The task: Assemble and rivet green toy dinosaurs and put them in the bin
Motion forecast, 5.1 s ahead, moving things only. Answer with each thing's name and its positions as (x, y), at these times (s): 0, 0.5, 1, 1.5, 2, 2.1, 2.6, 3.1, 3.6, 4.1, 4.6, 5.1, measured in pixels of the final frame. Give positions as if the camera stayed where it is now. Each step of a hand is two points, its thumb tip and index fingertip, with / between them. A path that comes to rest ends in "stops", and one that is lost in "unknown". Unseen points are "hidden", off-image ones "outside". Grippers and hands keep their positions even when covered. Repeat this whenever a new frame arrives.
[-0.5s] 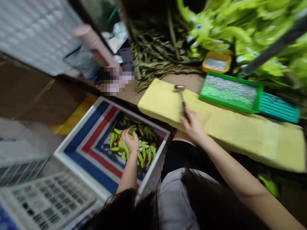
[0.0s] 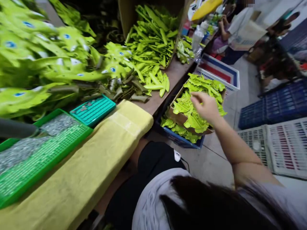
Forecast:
green dinosaur half shell: hidden (192, 119) (95, 147) (81, 153) (75, 160) (77, 155) (78, 155) (81, 155) (94, 165) (93, 172) (85, 166) (88, 168)
small metal spring: hidden hidden hidden hidden hidden hidden (79, 144) (82, 147) (101, 155) (96, 166) (99, 159) (98, 164)
right hand: (188, 102)/(186, 100) (194, 132)/(196, 110) (92, 115)/(98, 109) (79, 111)/(84, 110) (69, 151)/(73, 148) (64, 135)/(65, 132) (64, 135)/(68, 134) (78, 138)/(71, 137) (105, 152)/(108, 146) (98, 165)/(102, 159) (97, 159)/(99, 154) (95, 161)/(100, 156)

